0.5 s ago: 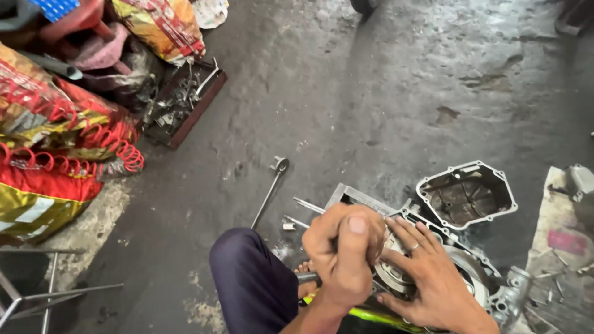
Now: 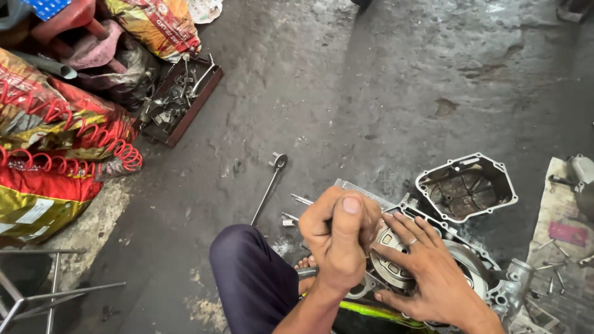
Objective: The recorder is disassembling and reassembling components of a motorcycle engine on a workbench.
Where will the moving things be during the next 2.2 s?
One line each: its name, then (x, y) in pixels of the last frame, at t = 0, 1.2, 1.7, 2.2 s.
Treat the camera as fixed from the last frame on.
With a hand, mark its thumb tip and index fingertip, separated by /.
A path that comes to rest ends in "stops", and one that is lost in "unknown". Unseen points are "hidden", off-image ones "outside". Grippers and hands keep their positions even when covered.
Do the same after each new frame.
dark-handled screwdriver: (355, 236) (394, 259) hidden hidden
left hand: (350, 200)/(364, 224) (440, 251)/(430, 249) unknown
right hand: (377, 296)/(373, 244) (395, 267)/(397, 215) unknown

